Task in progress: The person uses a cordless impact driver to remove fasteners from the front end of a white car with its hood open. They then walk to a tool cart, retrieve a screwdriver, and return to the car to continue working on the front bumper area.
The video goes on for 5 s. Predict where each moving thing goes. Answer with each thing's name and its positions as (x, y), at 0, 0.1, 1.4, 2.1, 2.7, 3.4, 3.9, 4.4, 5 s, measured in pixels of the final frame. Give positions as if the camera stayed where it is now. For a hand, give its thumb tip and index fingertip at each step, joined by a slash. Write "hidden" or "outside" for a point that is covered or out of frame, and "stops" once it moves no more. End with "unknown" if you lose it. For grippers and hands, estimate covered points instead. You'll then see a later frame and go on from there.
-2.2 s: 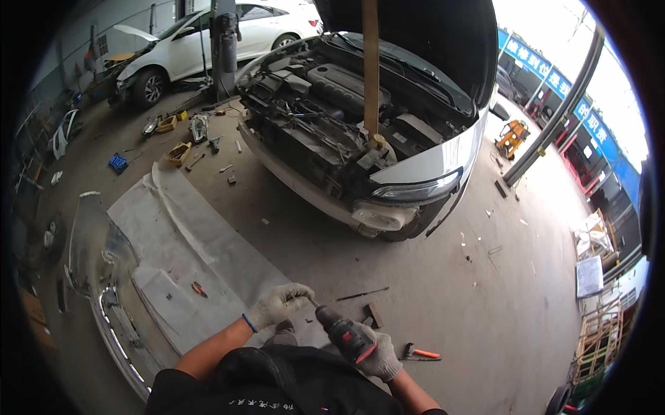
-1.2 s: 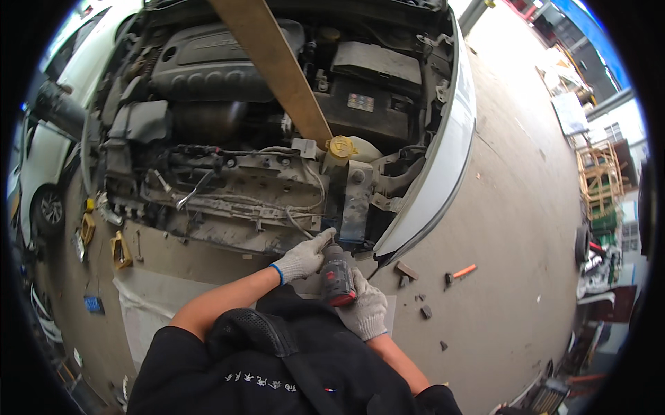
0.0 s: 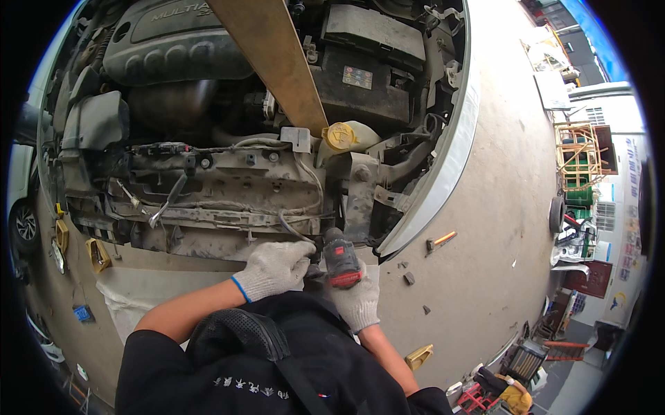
grey and red cordless drill: (341, 260) (343, 255) (341, 272) (339, 270) (336, 272) (335, 276) (336, 277) (335, 282) (336, 283)
left hand: (306, 259)/(309, 246) (306, 243)/(297, 240) (316, 250)/(298, 254) (313, 252)/(299, 255) (311, 256)/(297, 258) (307, 261)/(296, 259) stops
right hand: (327, 278)/(350, 258) (330, 274)/(352, 257) (329, 285)/(347, 267) (325, 281)/(348, 261) (323, 282)/(347, 263) (323, 288)/(350, 265) (328, 286)/(351, 266) (330, 294)/(350, 268) (331, 294)/(351, 268)

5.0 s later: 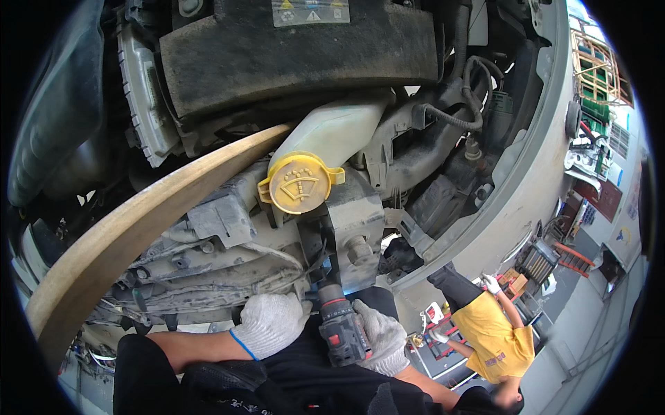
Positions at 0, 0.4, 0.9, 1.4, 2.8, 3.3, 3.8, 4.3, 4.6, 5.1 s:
grey and red cordless drill: (342, 327) (341, 328) (338, 329) (342, 319) (334, 309) (328, 310) (322, 307) (318, 306) (322, 302) (336, 323)
thin white cigarette-like stick: hidden hidden hidden hidden hidden hidden (320, 256) (317, 256) (316, 265) (315, 281)
left hand: (304, 311)/(297, 309) (306, 309)/(296, 308) (307, 312)/(293, 312) (308, 298)/(289, 300) (305, 281)/(282, 280) (304, 261)/(304, 252) (303, 256)/(299, 250) (301, 258)/(297, 251) (305, 263)/(307, 250) (305, 274)/(313, 266)
right hand: (339, 341)/(357, 302) (339, 340)/(357, 303) (336, 341)/(355, 303) (331, 337)/(352, 301) (328, 323)/(350, 296) (330, 319)/(344, 303) (326, 320)/(342, 298) (323, 320)/(336, 297) (327, 313)/(340, 294) (335, 332)/(351, 310)

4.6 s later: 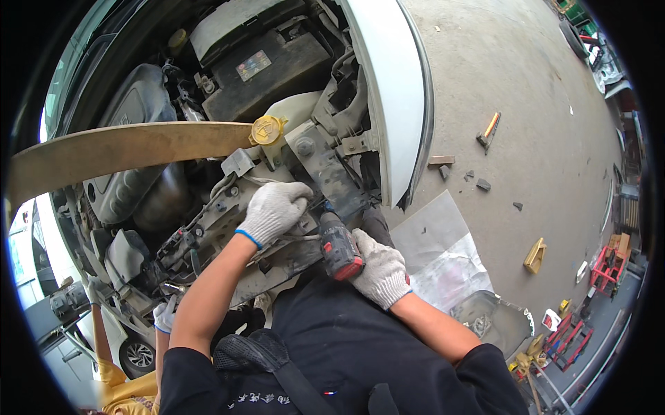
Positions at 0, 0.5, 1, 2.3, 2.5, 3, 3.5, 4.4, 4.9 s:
grey and red cordless drill: (339, 249) (358, 272) (370, 277) (371, 272) (373, 273) (383, 277) (370, 309) (452, 283) (453, 278)
thin white cigarette-like stick: (328, 218) (323, 225) (321, 222) (324, 224) (318, 233) (306, 240) (294, 247) hidden hidden
left hand: (303, 201)/(308, 197) (311, 217)/(317, 210) (307, 208)/(312, 208) (310, 212)/(312, 208) (307, 224)/(317, 213) (291, 254)/(295, 248) (316, 265)/(322, 255) (262, 195)/(257, 189) (265, 199)/(256, 200)
right hand: (346, 261)/(356, 241) (361, 284)/(370, 254) (369, 290)/(380, 266) (372, 286)/(383, 261) (373, 285)/(386, 262) (381, 295)/(392, 268) (372, 324)/(382, 295) (453, 296)/(462, 271) (455, 289)/(462, 272)

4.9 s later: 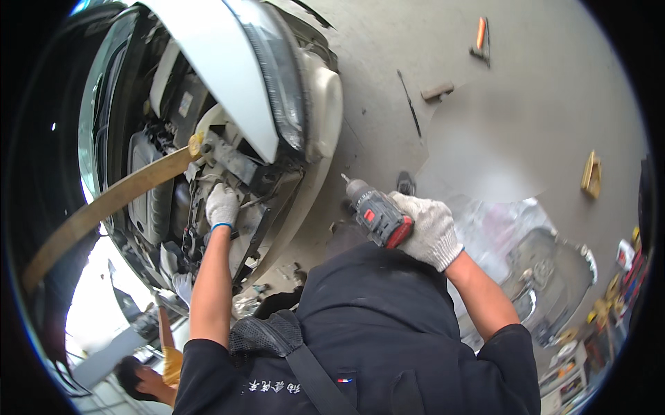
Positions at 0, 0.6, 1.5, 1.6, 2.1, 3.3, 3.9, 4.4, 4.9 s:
grey and red cordless drill: (378, 215) (417, 210) (331, 234) (302, 245) (297, 243) (331, 212) (323, 206) (323, 214) (323, 214)
thin white cigarette-like stick: hidden hidden hidden (236, 222) (254, 208) hidden hidden hidden hidden
left hand: (226, 187)/(225, 190) (203, 197)/(204, 205) (252, 229)/(257, 224) (251, 221)/(258, 218) (263, 206)/(272, 203) (292, 192)/(300, 189) (289, 192)/(292, 178) (294, 193)/(305, 185) (297, 193)/(294, 177)
right hand: (388, 229)/(392, 206) (419, 225)/(432, 204) (341, 245)/(339, 220) (312, 260)/(305, 226) (300, 263)/(290, 225) (346, 203)/(324, 185) (336, 197)/(315, 179) (331, 204)/(313, 188) (331, 203)/(313, 185)

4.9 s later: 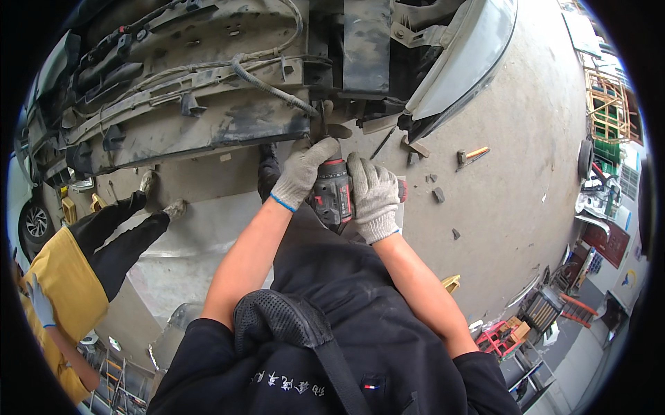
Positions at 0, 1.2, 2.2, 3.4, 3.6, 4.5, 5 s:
grey and red cordless drill: (332, 190) (328, 188) (320, 191) (319, 192) (319, 192) (322, 184) (324, 180)
left hand: (332, 142)/(337, 120) (325, 144)/(343, 142) (324, 142)/(330, 122) (330, 149)/(329, 154) (329, 150)/(327, 154) (333, 146)/(330, 146) (325, 154)/(317, 153)
right hand: (346, 185)/(354, 153) (341, 190)/(351, 155) (331, 187)/(342, 160) (328, 184)/(337, 158) (330, 183)/(337, 157) (333, 178)/(341, 155) (342, 175)/(357, 159)

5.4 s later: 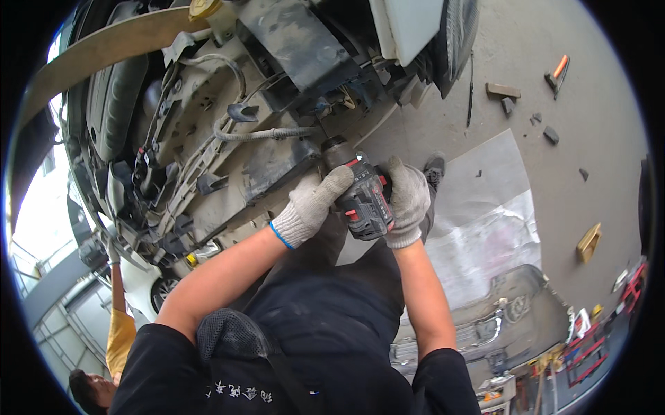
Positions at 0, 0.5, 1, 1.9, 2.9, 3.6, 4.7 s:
grey and red cordless drill: (357, 192) (357, 193) (365, 192) (366, 196) (391, 187) (392, 202) (390, 196)
left hand: (344, 169)/(353, 164) (337, 167)/(343, 166) (348, 168)/(355, 159) (338, 159)/(348, 156) (343, 136)/(346, 138) (344, 147)/(339, 141) (348, 149)/(345, 138)
right hand: (373, 182)/(388, 159) (362, 189)/(369, 159) (375, 184)/(380, 151) (370, 191)/(374, 159) (399, 181)/(395, 144) (400, 198)/(399, 161) (398, 189)/(399, 159)

